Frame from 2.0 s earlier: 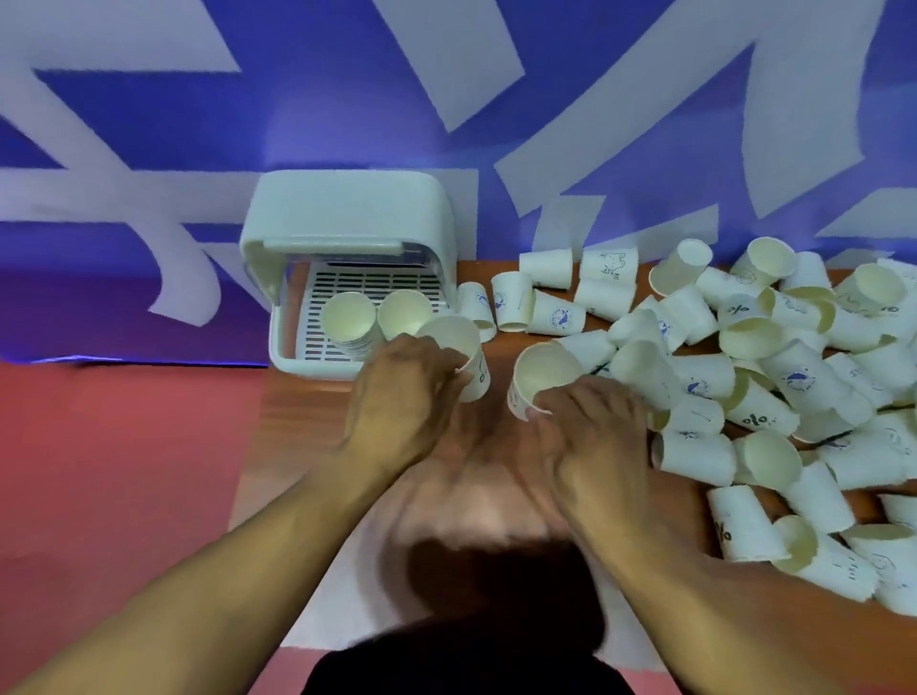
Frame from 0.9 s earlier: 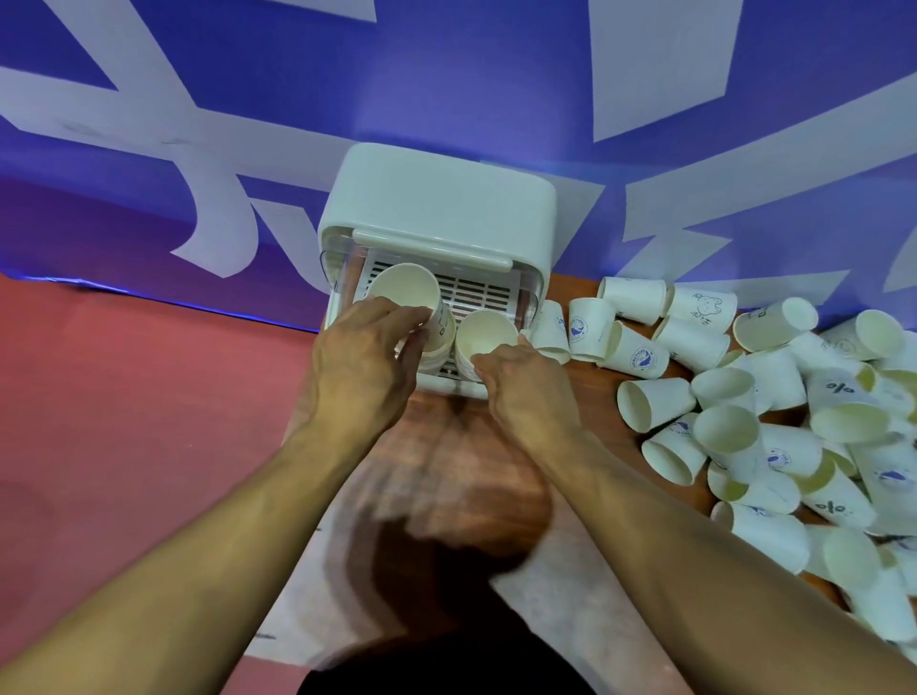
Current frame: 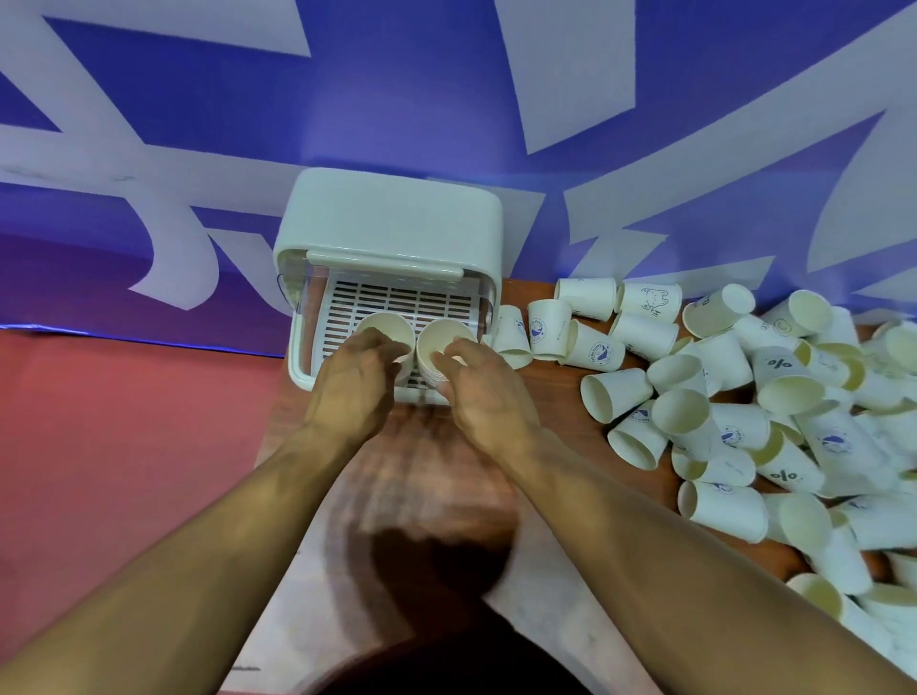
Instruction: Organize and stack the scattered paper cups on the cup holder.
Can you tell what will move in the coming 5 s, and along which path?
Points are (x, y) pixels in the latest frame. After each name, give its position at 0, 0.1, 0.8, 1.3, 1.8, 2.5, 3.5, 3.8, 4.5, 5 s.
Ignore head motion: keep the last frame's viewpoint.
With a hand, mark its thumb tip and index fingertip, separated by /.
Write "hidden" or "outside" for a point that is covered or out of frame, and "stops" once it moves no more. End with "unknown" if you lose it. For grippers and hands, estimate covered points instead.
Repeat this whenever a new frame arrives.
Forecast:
white paper cup with percent sign: hidden (670, 543) (670, 543) (656, 519) (662, 610) (666, 680) (531, 506) (425, 444) (374, 306) (386, 334)
white paper cup with blue logo: (685, 420) (685, 420) (685, 420) (685, 420) (677, 406) (707, 420) (574, 410) (487, 337) (448, 341) (446, 343)
left hand: (390, 367)/(401, 356) (395, 367)/(404, 338) (647, 558)/(653, 515) (663, 521)/(634, 484) (665, 551)/(627, 507) (696, 673)/(634, 579) (540, 516)/(517, 464) (439, 457)/(413, 406) (374, 337)/(380, 340) (398, 363)/(400, 356)
right hand: (450, 386)/(438, 361) (465, 403)/(452, 362) (749, 624)/(764, 584) (745, 500)/(752, 458) (717, 451)/(698, 429) (738, 477)/(733, 460) (588, 454)/(589, 443) (490, 380)/(492, 366) (440, 384)/(440, 366) (441, 396)/(439, 363)

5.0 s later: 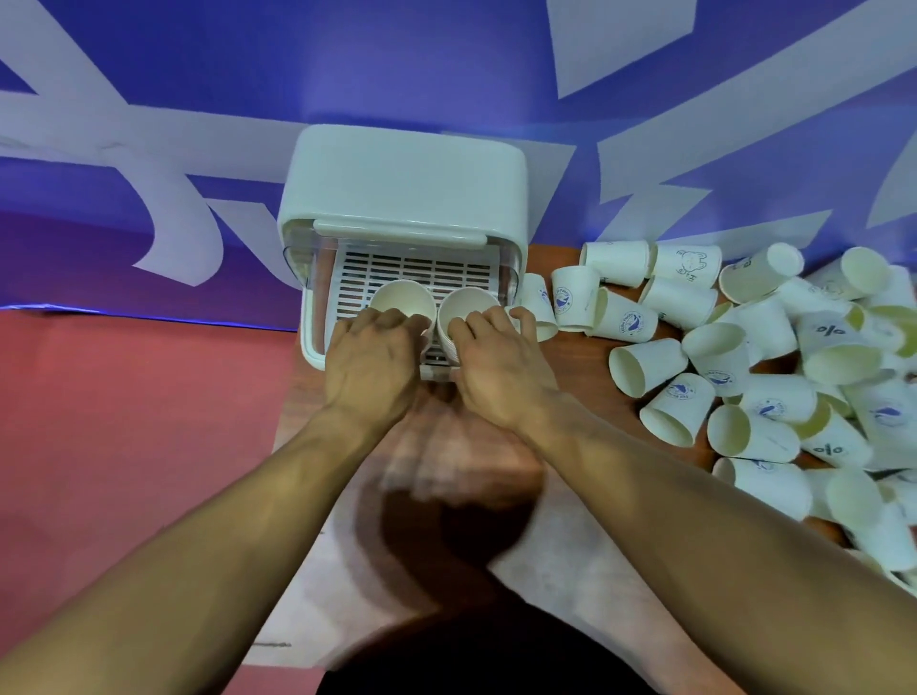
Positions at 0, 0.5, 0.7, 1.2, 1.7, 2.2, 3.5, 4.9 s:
white paper cup: (646, 365) (646, 365) (646, 365) (656, 361) (601, 387) (546, 330) (392, 287) (469, 322)
white paper cup with blue logo: (678, 408) (678, 408) (678, 408) (685, 401) (659, 423) (628, 334) (467, 313) (472, 322)
left hand: (417, 341)/(419, 333) (602, 386)/(601, 362) (670, 397)/(659, 368) (666, 393)/(666, 396) (620, 403)/(616, 400) (543, 358)/(523, 301) (398, 321)/(415, 300) (832, 400)/(827, 372)
right hand: (464, 374)/(460, 339) (629, 407)/(643, 380) (679, 445)/(690, 427) (670, 463)/(675, 447) (650, 478)/(683, 425) (629, 377)/(645, 339) (478, 375)/(457, 337) outside

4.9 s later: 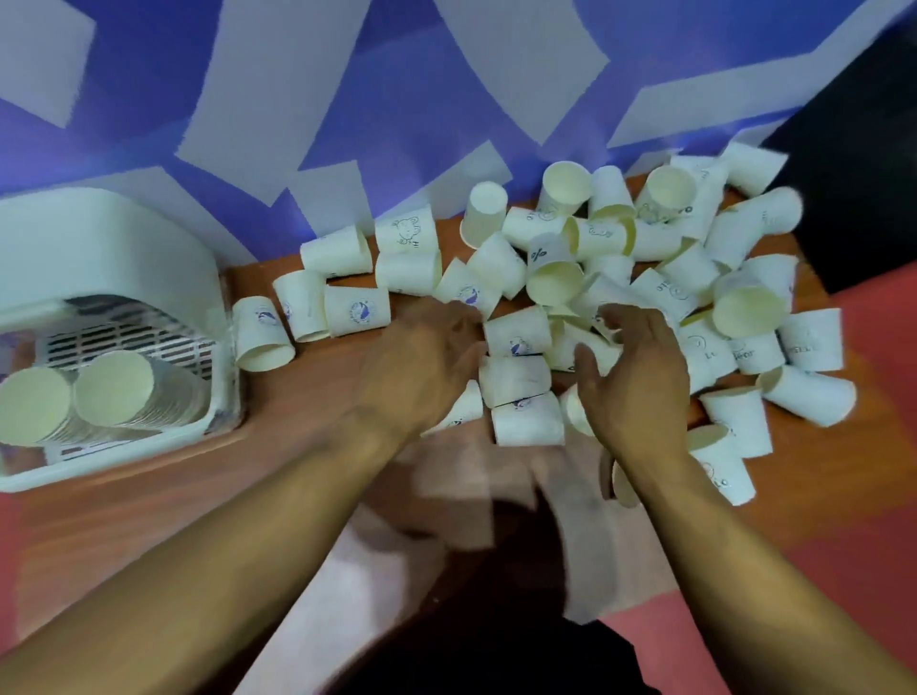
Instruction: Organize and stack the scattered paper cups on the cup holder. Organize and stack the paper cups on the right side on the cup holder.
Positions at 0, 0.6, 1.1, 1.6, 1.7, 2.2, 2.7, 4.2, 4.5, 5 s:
white paper cup with percent sign: (552, 268) (557, 262) (543, 272) (465, 270) (421, 275) (18, 364) outside (14, 407) hidden hidden
white paper cup with blue logo: (605, 299) (605, 299) (608, 303) (539, 288) (499, 295) (217, 337) (36, 361) (115, 380) (124, 382) (124, 382)
left hand: (481, 339)/(480, 311) (555, 292)/(552, 288) (517, 299)/(535, 247) (440, 318)/(429, 294) (396, 334)/(389, 312) (39, 416)/(35, 410) outside (36, 440)/(59, 415) (13, 399)/outside (483, 200)/(501, 52)
right hand: (582, 348)/(603, 314) (640, 334)/(651, 331) (631, 316)/(640, 302) (555, 303)/(564, 287) (515, 310)/(521, 294) (218, 381)/(195, 317) (25, 413)/outside (121, 447)/(68, 411) (144, 407)/(114, 351) (842, 319)/outside

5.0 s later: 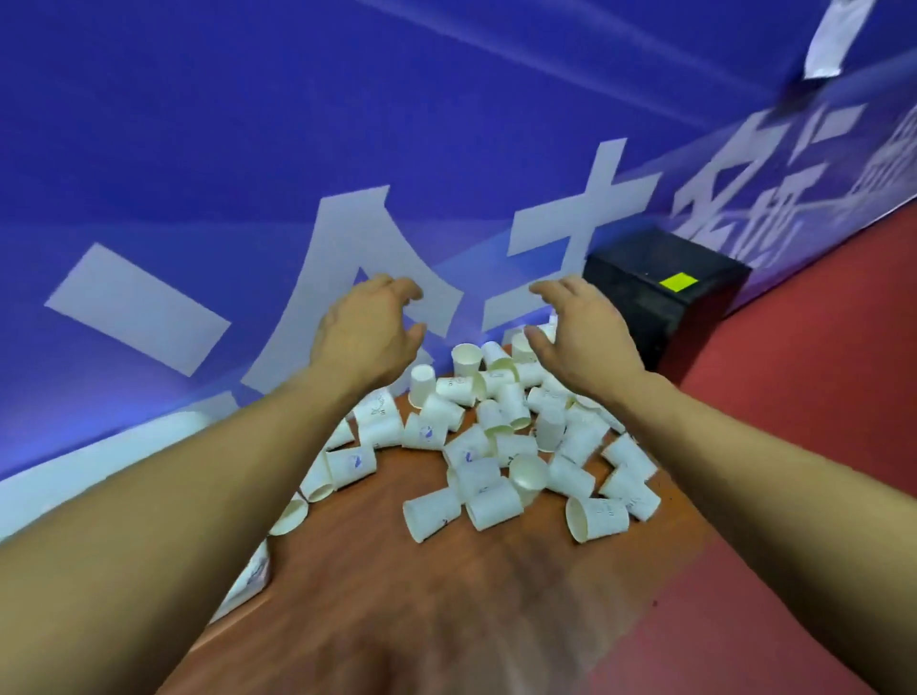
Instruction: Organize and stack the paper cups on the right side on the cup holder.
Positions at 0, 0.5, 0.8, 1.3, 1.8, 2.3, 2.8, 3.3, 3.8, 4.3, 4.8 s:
white paper cup with animal drawing: (591, 386) (591, 386) (591, 386) (591, 386) (591, 386) (555, 374) (518, 361) (484, 371) (479, 361) (454, 343) (273, 332)
white paper cup with line drawing: (525, 345) (525, 345) (525, 345) (525, 345) (525, 345) (525, 345) (525, 345) (521, 341) (525, 318) (490, 295) (342, 294)
left hand: (421, 321)/(416, 289) (609, 278)/(600, 252) (658, 286)/(647, 262) (654, 300)/(645, 281) (637, 339)/(626, 336) (636, 364)/(601, 368) (521, 348)/(514, 340) (492, 366)/(471, 354) (484, 355)/(467, 351) (464, 344)/(446, 335) (274, 332)/(257, 323)
right hand: (527, 325)/(533, 284) (694, 286)/(695, 248) (733, 283)/(734, 247) (725, 301)/(725, 270) (670, 316)/(662, 297) (653, 325)/(643, 310) (561, 338)/(553, 329) (532, 351)/(534, 346) (529, 334)/(534, 324) (514, 317)/(503, 302) (381, 319)/(359, 306)

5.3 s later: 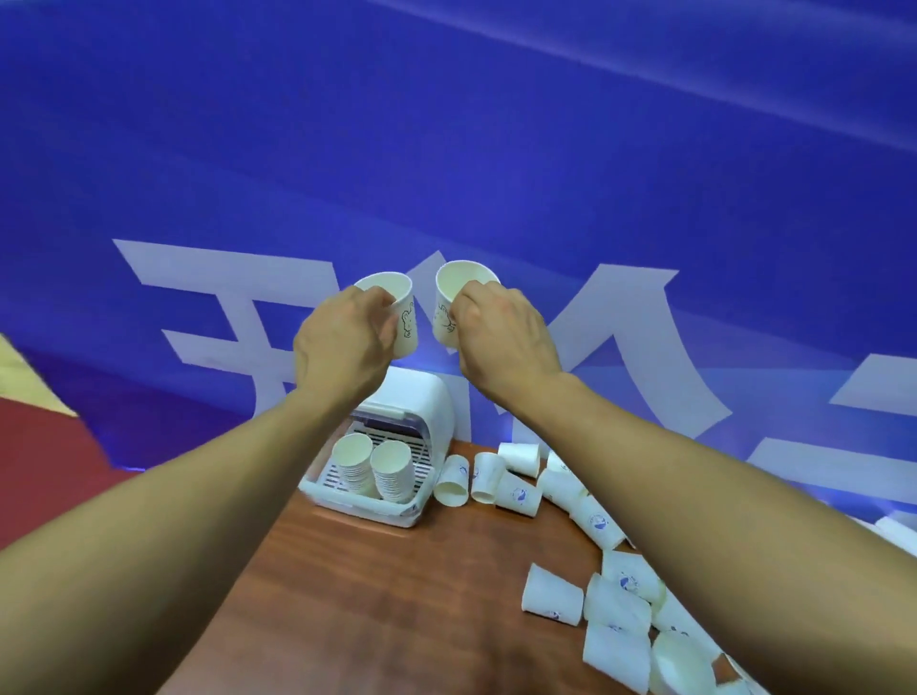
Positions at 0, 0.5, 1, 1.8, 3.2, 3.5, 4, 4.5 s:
white paper cup with animal drawing: (390, 311) (355, 343) (322, 397) (334, 412) (349, 448) stops
white paper cup with line drawing: (461, 298) (413, 341) (373, 411) (380, 449) (388, 455) stops
left hand: (390, 315)/(382, 301) (350, 340)/(347, 337) (318, 397)/(321, 402) (327, 420)/(330, 423) (391, 466)/(394, 454) (480, 523)/(482, 518) (645, 611)/(646, 600) outside/(701, 686)
right hand: (477, 326)/(464, 310) (422, 354)/(409, 334) (375, 425)/(359, 411) (368, 456)/(367, 456) (410, 484)/(414, 469) (521, 562)/(530, 551) (727, 668)/(732, 653) (789, 658)/(798, 627)

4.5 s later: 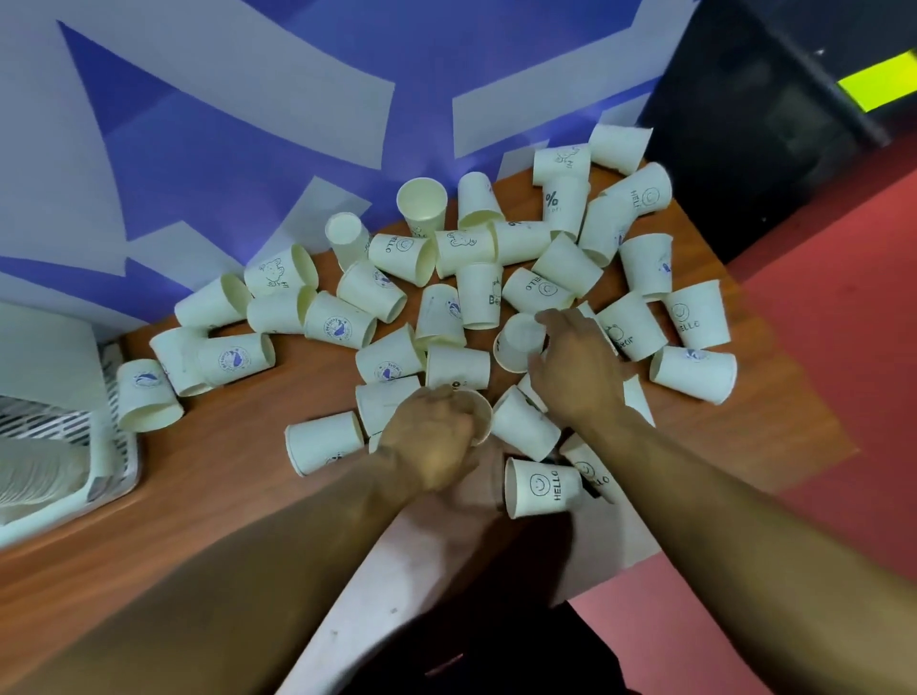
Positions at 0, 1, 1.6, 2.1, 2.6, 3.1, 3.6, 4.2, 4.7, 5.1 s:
white paper cup: (467, 416) (394, 328) (76, 413) outside outside outside outside outside stops
white paper cup with percent sign: (520, 341) (464, 330) (192, 382) outside outside outside outside outside stops
left hand: (482, 444)/(481, 428) (414, 361)/(404, 364) (91, 448)/(95, 442) outside outside outside outside outside (83, 469)/(97, 440) (277, 445)/(263, 450)
right hand: (541, 352)/(543, 315) (454, 365)/(482, 271) (170, 417)/(187, 410) outside outside outside outside outside (237, 466)/(248, 427) (385, 462)/(403, 429)

